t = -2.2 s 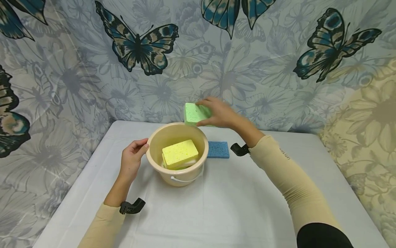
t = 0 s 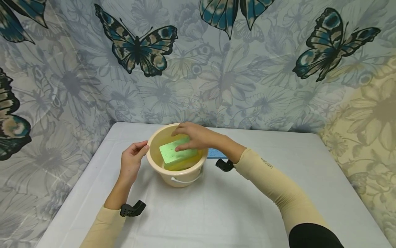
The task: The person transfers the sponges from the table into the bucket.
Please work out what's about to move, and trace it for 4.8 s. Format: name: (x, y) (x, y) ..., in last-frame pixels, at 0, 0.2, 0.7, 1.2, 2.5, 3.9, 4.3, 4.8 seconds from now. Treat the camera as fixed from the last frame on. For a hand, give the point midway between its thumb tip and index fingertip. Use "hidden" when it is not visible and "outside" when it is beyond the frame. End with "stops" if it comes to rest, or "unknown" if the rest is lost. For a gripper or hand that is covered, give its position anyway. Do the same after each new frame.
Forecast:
right hand: (178, 143) (180, 139) (184, 132) (189, 128) (210, 123) (213, 144) (214, 149) (215, 151)

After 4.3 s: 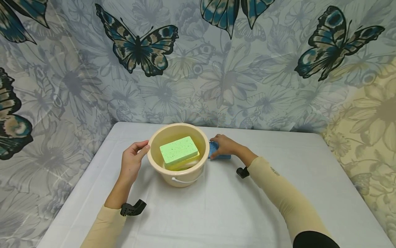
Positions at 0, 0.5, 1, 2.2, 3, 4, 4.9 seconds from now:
blue sponge: (218, 150) (219, 150) (219, 150) (222, 139) (226, 132) (218, 122) (197, 121)
right hand: (215, 149) (216, 151) (216, 150) (223, 138) (226, 131) (218, 121) (197, 121)

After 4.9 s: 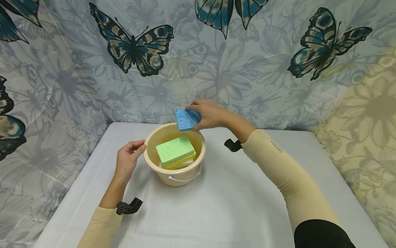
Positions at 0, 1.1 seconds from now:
blue sponge: (192, 120) (173, 146)
right hand: (193, 120) (174, 146)

